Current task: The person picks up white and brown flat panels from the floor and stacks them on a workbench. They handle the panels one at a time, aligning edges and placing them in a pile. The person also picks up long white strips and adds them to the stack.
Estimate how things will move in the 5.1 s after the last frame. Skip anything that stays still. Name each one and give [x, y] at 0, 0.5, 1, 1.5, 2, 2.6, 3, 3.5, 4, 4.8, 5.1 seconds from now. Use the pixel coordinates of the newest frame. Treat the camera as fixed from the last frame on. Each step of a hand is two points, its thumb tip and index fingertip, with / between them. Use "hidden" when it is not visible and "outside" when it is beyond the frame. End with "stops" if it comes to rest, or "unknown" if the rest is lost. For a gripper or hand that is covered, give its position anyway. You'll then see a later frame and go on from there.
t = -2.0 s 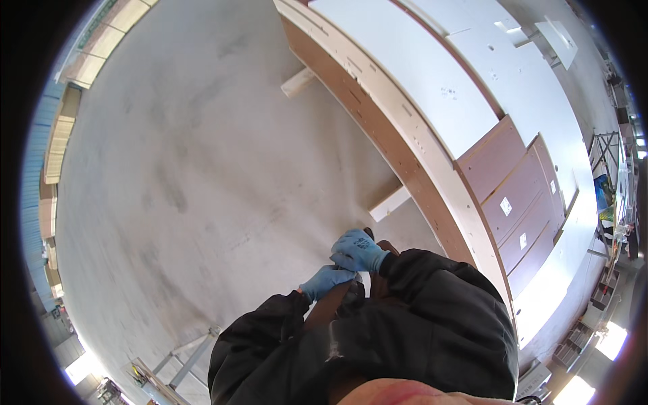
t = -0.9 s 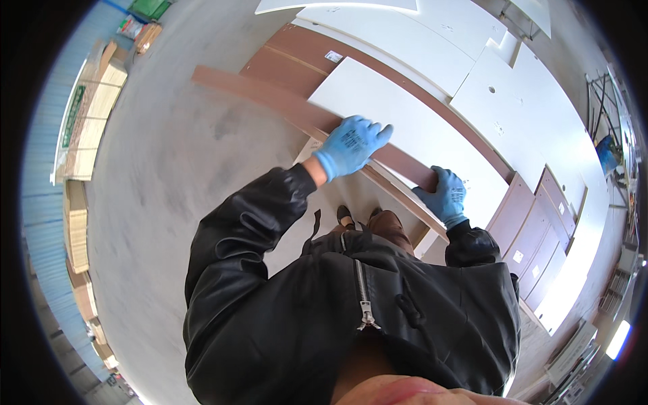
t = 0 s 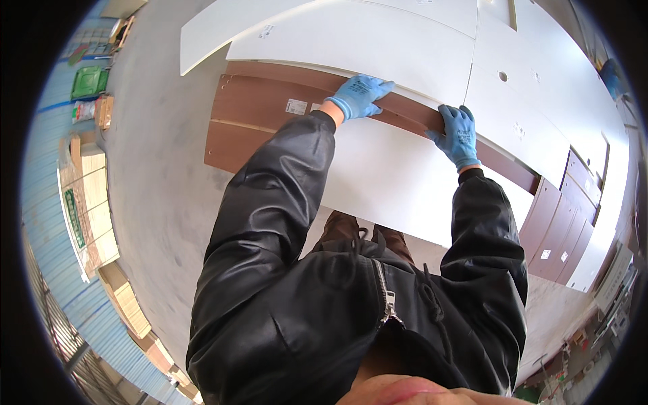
long narrow brown strip: [334, 83] [325, 75] [330, 75] [348, 78] [331, 76] [324, 75] [321, 76] [329, 77] [323, 73] stops
left hand: [381, 106]/[393, 82] [371, 99]/[380, 74] [324, 84]/[317, 62] [325, 87]/[315, 63] [316, 81]/[307, 62] [226, 69]/[227, 73] [227, 69]/[229, 73] [223, 69]/[225, 73] [194, 134]/[193, 135] [192, 191]/[195, 193] [169, 170]/[173, 169]
right hand: [431, 128]/[441, 111] [419, 113]/[429, 96] [422, 110]/[431, 103] [418, 131]/[435, 117] [421, 132]/[435, 120] [426, 131]/[439, 120] [424, 128]/[439, 120] [423, 127]/[438, 118] [427, 125]/[438, 115] [268, 154]/[271, 143] [205, 160]/[211, 150]

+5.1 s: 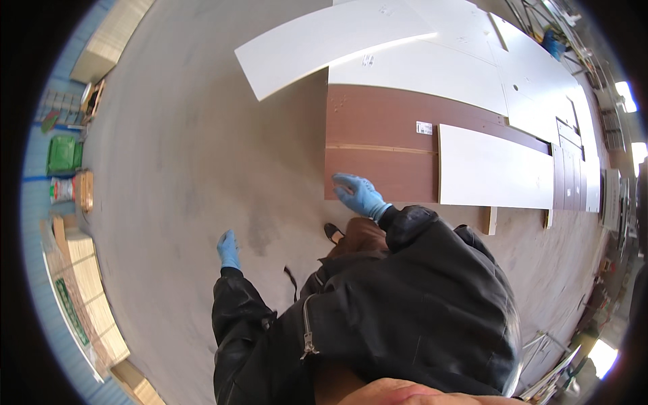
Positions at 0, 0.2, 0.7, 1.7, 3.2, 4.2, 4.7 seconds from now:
white rectangular panel: [334, 35] [334, 35] [334, 35] [330, 20] [320, 10] [326, 1] [358, 5]
left hand: [230, 230]/[230, 230] [225, 187]/[225, 185] [213, 105]/[209, 101] [294, 37]/[293, 46] [319, 21]/[310, 31] [321, 13]/[318, 25] [344, 14]/[334, 26]
right hand: [338, 190]/[337, 180] [312, 177]/[313, 171] [272, 110]/[280, 114] [301, 94]/[292, 103] [288, 94]/[279, 104] [286, 91]/[282, 101] [313, 98]/[306, 107]

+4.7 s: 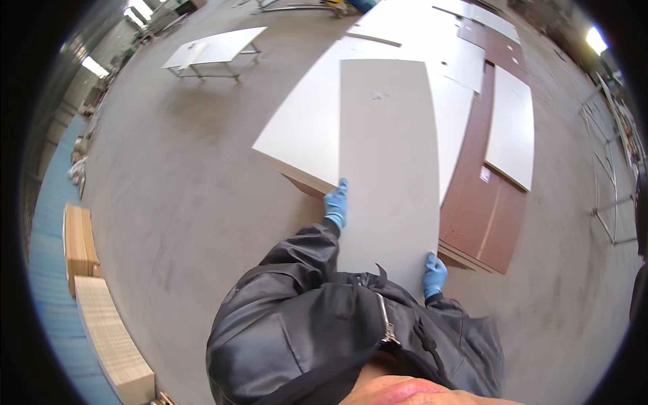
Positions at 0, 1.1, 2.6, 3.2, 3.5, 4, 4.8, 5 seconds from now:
white rectangular panel: [390, 167] [400, 150] [453, 134] [453, 133] [450, 135] [453, 129] [465, 110] [466, 107]
left hand: [340, 178]/[345, 195] [351, 152]/[354, 166] [415, 124]/[406, 130] [403, 174]/[407, 147] [396, 191]/[409, 160] [394, 195]/[412, 167] [414, 163]/[428, 137] [415, 162]/[429, 138]
right hand: [430, 254]/[426, 262] [423, 234]/[419, 248] [465, 199]/[476, 201] [419, 224]/[436, 204] [419, 222]/[435, 204] [424, 213]/[438, 195] [443, 177]/[456, 163] [443, 178]/[456, 163]

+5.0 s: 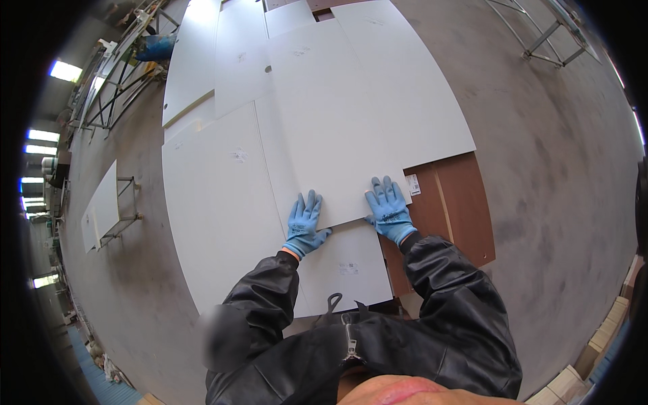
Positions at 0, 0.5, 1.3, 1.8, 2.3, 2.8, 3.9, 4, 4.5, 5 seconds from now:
white rectangular panel: [330, 111] [329, 111] [326, 108] [328, 108] [328, 106] [327, 105] [327, 98] stops
left hand: [327, 230]/[320, 195] [329, 232]/[316, 198] [331, 229]/[313, 201] stops

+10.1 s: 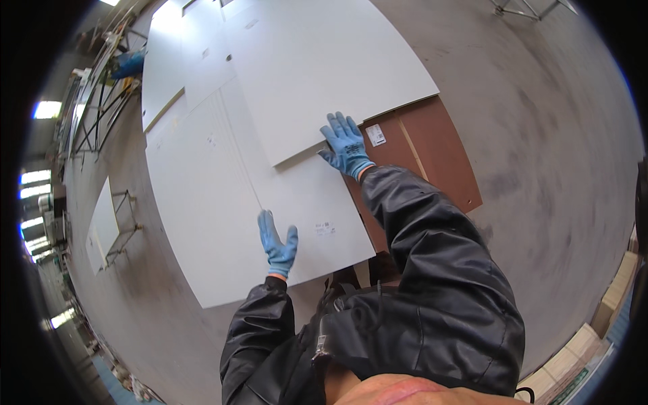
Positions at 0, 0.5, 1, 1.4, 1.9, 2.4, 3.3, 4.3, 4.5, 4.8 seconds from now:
left hand: [294, 229]/[269, 213] [301, 315]/[285, 308] [254, 353]/[248, 352] [214, 329]/[210, 325] [205, 329]/[211, 334] [148, 269]/[149, 273] [117, 215]/[121, 218] [106, 169]/[108, 174] [100, 156]/[103, 158] [98, 153]/[100, 154]
right hand: [323, 151]/[325, 130] [287, 304]/[279, 288] [261, 277]/[257, 262] [274, 274]/[268, 259] [185, 274]/[192, 266] [163, 268]/[170, 268] [131, 200]/[136, 201] [106, 131]/[111, 129] [108, 127]/[112, 126] [107, 120]/[111, 118]

